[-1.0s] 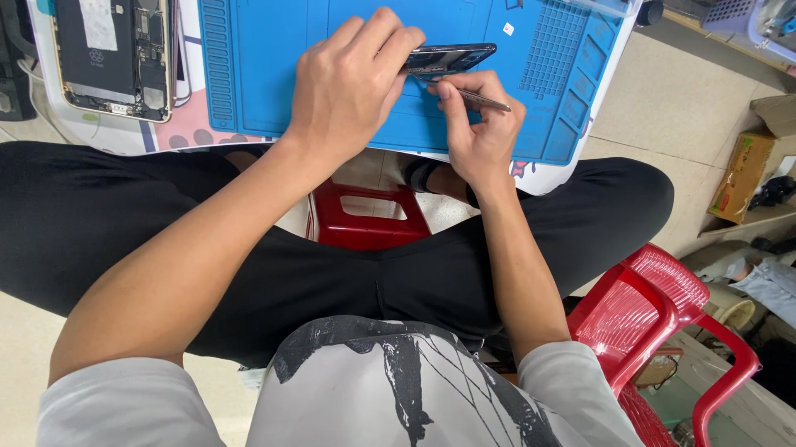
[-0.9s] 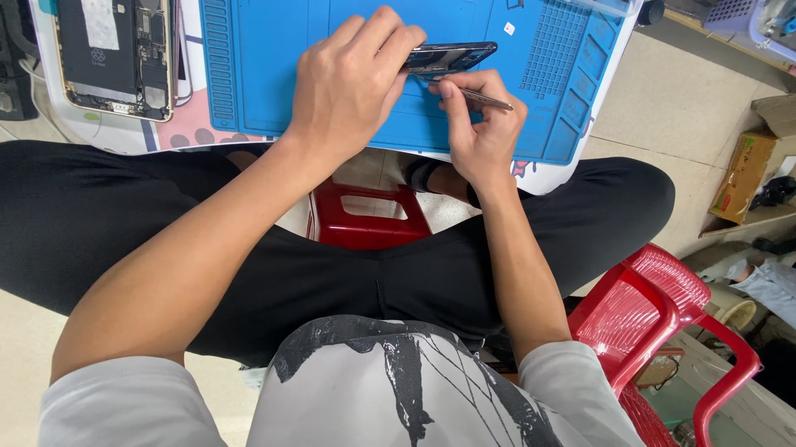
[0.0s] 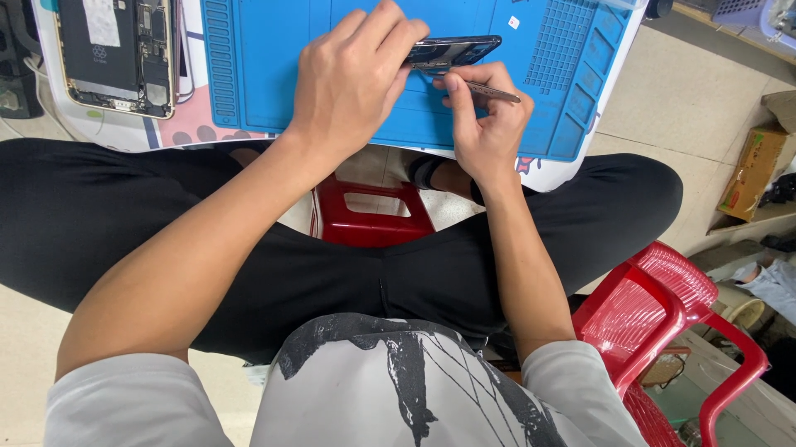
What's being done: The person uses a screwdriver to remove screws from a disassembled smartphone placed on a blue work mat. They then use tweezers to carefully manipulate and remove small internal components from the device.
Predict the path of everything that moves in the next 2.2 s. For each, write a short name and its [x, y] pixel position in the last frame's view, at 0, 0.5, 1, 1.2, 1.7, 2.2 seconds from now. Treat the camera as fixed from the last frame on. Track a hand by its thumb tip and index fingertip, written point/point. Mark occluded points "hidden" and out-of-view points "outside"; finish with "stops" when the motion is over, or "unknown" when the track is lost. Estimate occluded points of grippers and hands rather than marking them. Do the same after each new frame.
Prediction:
right hand: [453, 76]/[451, 77] [452, 77]/[452, 78] [452, 77]/[450, 78] [450, 78]/[449, 78] [449, 78]/[448, 80] [471, 69]/[466, 70]

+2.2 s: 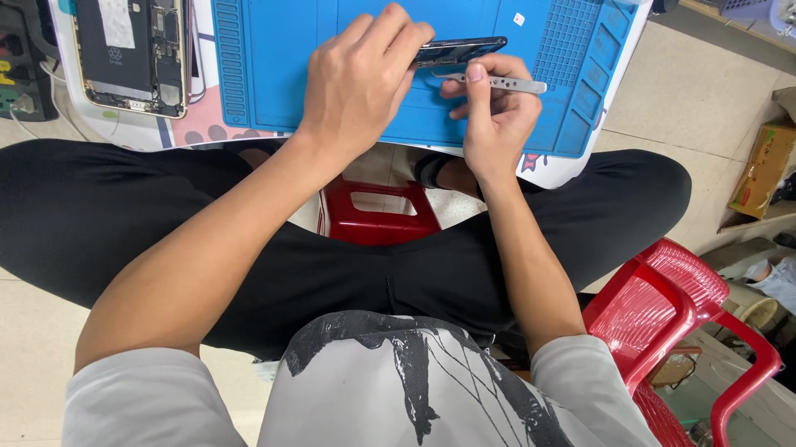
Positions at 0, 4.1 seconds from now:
disassembled black smartphone: [445, 52] outside
metal tweezers: [494, 82] [548, 108]
left hand: [401, 47]/[421, 36] outside
right hand: [476, 66]/[471, 67] [528, 76]/[524, 60]

